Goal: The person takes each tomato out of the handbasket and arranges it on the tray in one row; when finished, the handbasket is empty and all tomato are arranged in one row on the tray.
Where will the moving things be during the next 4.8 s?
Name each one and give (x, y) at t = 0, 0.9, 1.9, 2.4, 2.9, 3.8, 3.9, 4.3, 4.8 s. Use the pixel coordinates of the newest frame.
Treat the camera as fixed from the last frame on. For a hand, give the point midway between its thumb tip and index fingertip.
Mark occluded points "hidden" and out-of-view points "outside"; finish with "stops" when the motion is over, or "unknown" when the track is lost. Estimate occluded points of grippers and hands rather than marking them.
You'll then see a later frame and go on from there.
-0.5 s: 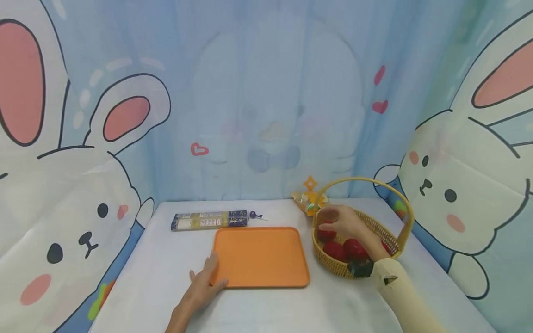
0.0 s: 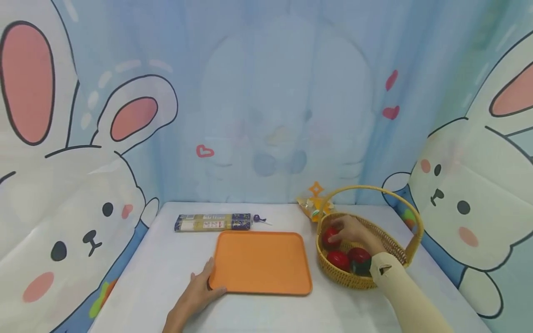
red tomato: (331, 237) (337, 231) (249, 252) (237, 258) (232, 255) stops
right hand: (343, 231) (347, 228) (262, 246) (251, 253) (245, 250) (244, 249) (245, 249) (269, 248) (345, 242)

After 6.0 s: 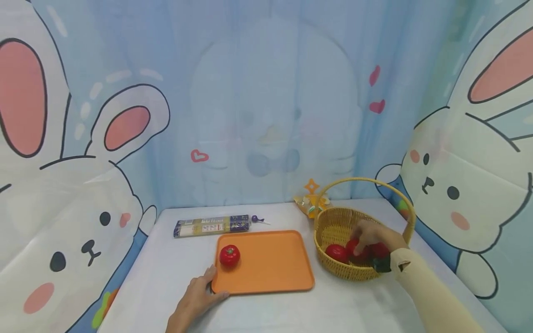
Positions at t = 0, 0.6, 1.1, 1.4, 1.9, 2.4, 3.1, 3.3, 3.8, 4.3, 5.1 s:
red tomato: (356, 249) (343, 235) (323, 231) (302, 234) (271, 245) (257, 251) stops
red tomato: (336, 253) (336, 253) (336, 253) (336, 253) (336, 253) (336, 253) (336, 253) (336, 253) (336, 253) (336, 253) (334, 240)
right hand: (365, 241) (355, 229) (332, 228) (312, 230) (280, 242) (267, 249) (264, 249) (264, 249) (267, 242) (299, 237) (341, 222)

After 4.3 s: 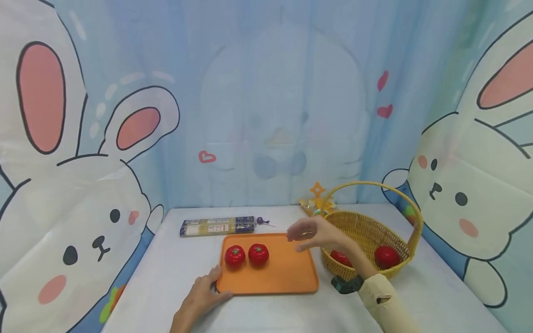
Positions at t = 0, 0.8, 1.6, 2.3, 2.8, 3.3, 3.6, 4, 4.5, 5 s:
red tomato: (341, 257) (339, 244) (337, 240) (334, 232) (332, 228) (319, 232) (303, 241) (289, 247) (282, 252) (280, 253)
right hand: (305, 239) (347, 226) (347, 235) (346, 226) (341, 224) (327, 228) (312, 237) (298, 244) (291, 250) (289, 250)

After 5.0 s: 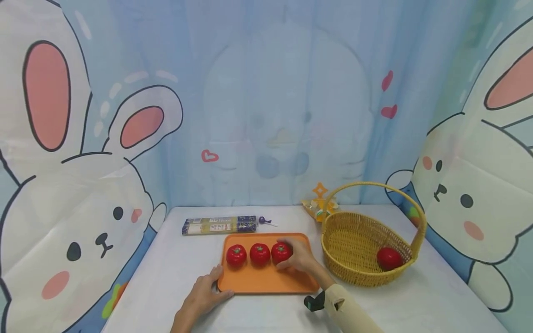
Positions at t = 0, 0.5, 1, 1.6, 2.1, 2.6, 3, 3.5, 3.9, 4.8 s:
red tomato: (389, 259) (389, 259) (389, 259) (389, 259) (389, 259) (388, 259) (364, 249) (363, 251) (350, 242) (318, 244)
right hand: (290, 250) (292, 250) (304, 237) (352, 235) (379, 244) (389, 253) (371, 242) (370, 245) (359, 240) (326, 242)

